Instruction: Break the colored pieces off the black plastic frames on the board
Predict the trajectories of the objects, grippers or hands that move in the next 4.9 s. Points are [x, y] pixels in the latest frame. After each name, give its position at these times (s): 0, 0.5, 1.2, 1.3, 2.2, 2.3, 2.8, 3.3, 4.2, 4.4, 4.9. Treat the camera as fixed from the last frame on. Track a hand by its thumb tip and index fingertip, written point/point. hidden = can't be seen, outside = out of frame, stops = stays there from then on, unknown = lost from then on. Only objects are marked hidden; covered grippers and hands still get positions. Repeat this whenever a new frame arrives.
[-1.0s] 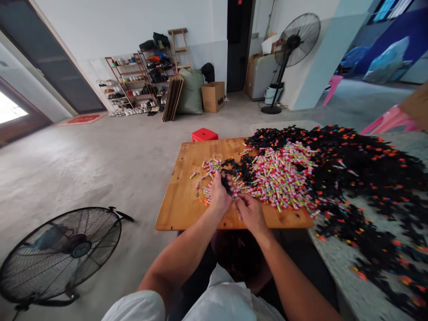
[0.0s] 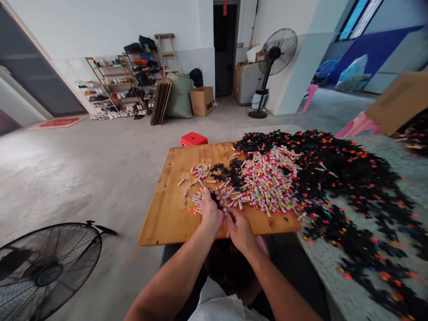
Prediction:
black plastic frame: [216, 200] [223, 200] [237, 212] [237, 232] hidden hidden hidden hidden hidden hidden hidden
pink and white plastic tube: [226, 212] [234, 210] [250, 228] [253, 244] hidden hidden hidden hidden hidden hidden hidden
black plastic frame: hidden hidden hidden hidden hidden [221, 186] [230, 193] [232, 196] [234, 198] [235, 201] hidden
left hand: [206, 185]/[211, 193] [222, 186]/[223, 187] [222, 207]/[229, 204] [220, 193]/[223, 193] unknown
right hand: [225, 212]/[221, 214] [232, 210]/[230, 214] [252, 229]/[249, 236] [253, 244]/[251, 253] [238, 206]/[237, 209] [237, 203]/[237, 207] [245, 199]/[244, 198] [242, 204]/[242, 204] [244, 204]/[243, 202] [247, 206]/[246, 204] [246, 237]/[244, 240]

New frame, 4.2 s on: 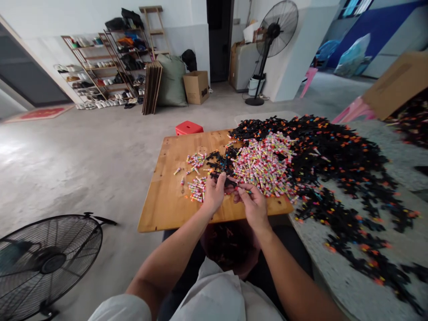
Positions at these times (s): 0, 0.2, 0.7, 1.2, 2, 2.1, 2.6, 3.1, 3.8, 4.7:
black plastic frame: hidden hidden hidden hidden [216, 177] [219, 180] [225, 191] [222, 196] [223, 206] [223, 208]
pink and white plastic tube: hidden hidden hidden hidden [228, 181] [233, 180] [235, 180] [235, 185] [239, 194] [240, 198]
left hand: [228, 172]/[229, 181] [227, 180]/[228, 183] [220, 177]/[226, 174] [215, 178]/[219, 176] [216, 170]/[215, 171] [220, 173]/[217, 174] [235, 187]/[234, 192] [239, 194]/[239, 198] [240, 203]/[240, 205] [243, 207]/[238, 210]
right hand: [239, 189]/[238, 187] [242, 191]/[241, 189] [241, 220]/[239, 223] [235, 193]/[228, 188] [228, 184]/[227, 183] [233, 181]/[232, 180] [238, 180]/[235, 180] [239, 185]/[235, 184] [242, 195]/[237, 192] [243, 198]/[239, 195]

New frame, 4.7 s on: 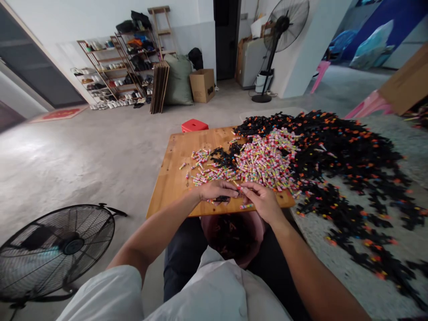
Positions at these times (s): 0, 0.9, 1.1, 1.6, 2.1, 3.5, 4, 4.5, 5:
pink and white plastic tube: [240, 189] [239, 190] [239, 190] [240, 194] [242, 202] hidden hidden hidden hidden
black plastic frame: hidden hidden hidden hidden hidden [218, 152] [231, 172] [233, 174] [234, 177]
pink and white plastic tube: hidden hidden hidden hidden hidden [249, 187] [240, 183] [241, 185] [242, 186]
left hand: [242, 196]/[238, 200] [242, 196]/[239, 199] [241, 196]/[239, 199] [240, 200]/[237, 203] [241, 208]/[240, 206] [225, 152]/[224, 155] [228, 159]/[229, 163] [227, 161]/[228, 166] [229, 164]/[228, 170]
right hand: [242, 189]/[240, 187] [243, 190]/[238, 187] [244, 191]/[238, 189] [243, 196]/[239, 194] [243, 201]/[239, 199] [248, 188]/[246, 189] [244, 184]/[241, 184] stops

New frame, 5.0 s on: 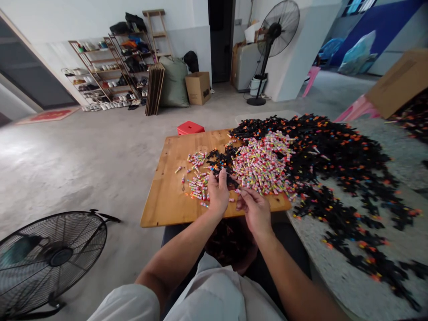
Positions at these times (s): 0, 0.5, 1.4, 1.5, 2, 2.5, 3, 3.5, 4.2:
black plastic frame: hidden hidden hidden hidden [215, 155] [232, 173] [233, 175] [234, 178] [226, 215]
pink and white plastic tube: hidden hidden hidden hidden [248, 184] [246, 184] [245, 185] [246, 186] [241, 211]
left hand: [225, 168]/[224, 175] [222, 168]/[222, 174] [229, 175]/[231, 170] [234, 176]/[236, 172] [222, 155]/[221, 157] [228, 166]/[226, 169] [228, 169]/[227, 170] [229, 171]/[228, 174] [208, 174]/[208, 177]
right hand: [241, 191]/[240, 190] [241, 190]/[239, 191] [242, 201]/[240, 203] [245, 196]/[242, 195] [246, 186]/[245, 187] [246, 184]/[243, 182] [246, 185]/[244, 189] [250, 185]/[247, 186] [242, 206]/[241, 212]

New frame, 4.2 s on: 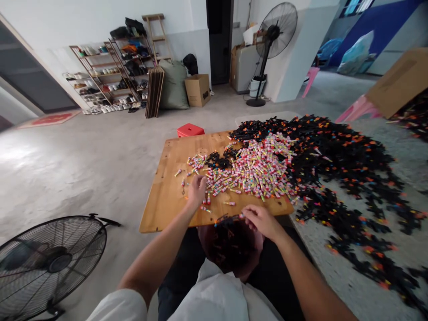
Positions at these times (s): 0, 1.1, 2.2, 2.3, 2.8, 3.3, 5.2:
black plastic frame: hidden [212, 159] [216, 181] [219, 182] [221, 183] [223, 187] hidden
left hand: [208, 178]/[208, 181] [213, 159]/[212, 163] [216, 178]/[219, 177] [218, 178]/[222, 178] [220, 178]/[224, 178] [224, 181]/[226, 184] [226, 191]/[231, 180]
right hand: [243, 211]/[242, 217] [219, 206]/[222, 204] [228, 197]/[226, 194] [232, 194]/[229, 191] [236, 192]/[233, 191] [238, 191]/[237, 189] [243, 181]/[245, 181]

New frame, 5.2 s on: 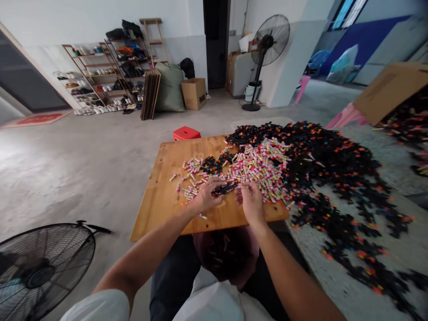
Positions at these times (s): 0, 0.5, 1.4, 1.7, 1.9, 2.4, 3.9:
black plastic frame: [223, 189] [226, 201] [227, 202] [227, 204] [228, 206] [230, 208] [231, 214]
pink and white plastic tube: [241, 186] [243, 199] [243, 204] [243, 207] [243, 211] [245, 211] [244, 217]
left hand: [222, 196]/[227, 185] [234, 210]/[235, 191] [235, 212]/[235, 191] [235, 214]/[234, 194] [236, 217]/[234, 196] [239, 218]/[239, 199] [240, 220]/[235, 209]
right hand: [239, 186]/[241, 186] [243, 199]/[245, 199] [247, 208]/[241, 202] [248, 211]/[242, 205] [247, 216]/[241, 208] [250, 213]/[246, 208] [246, 217]/[240, 216]

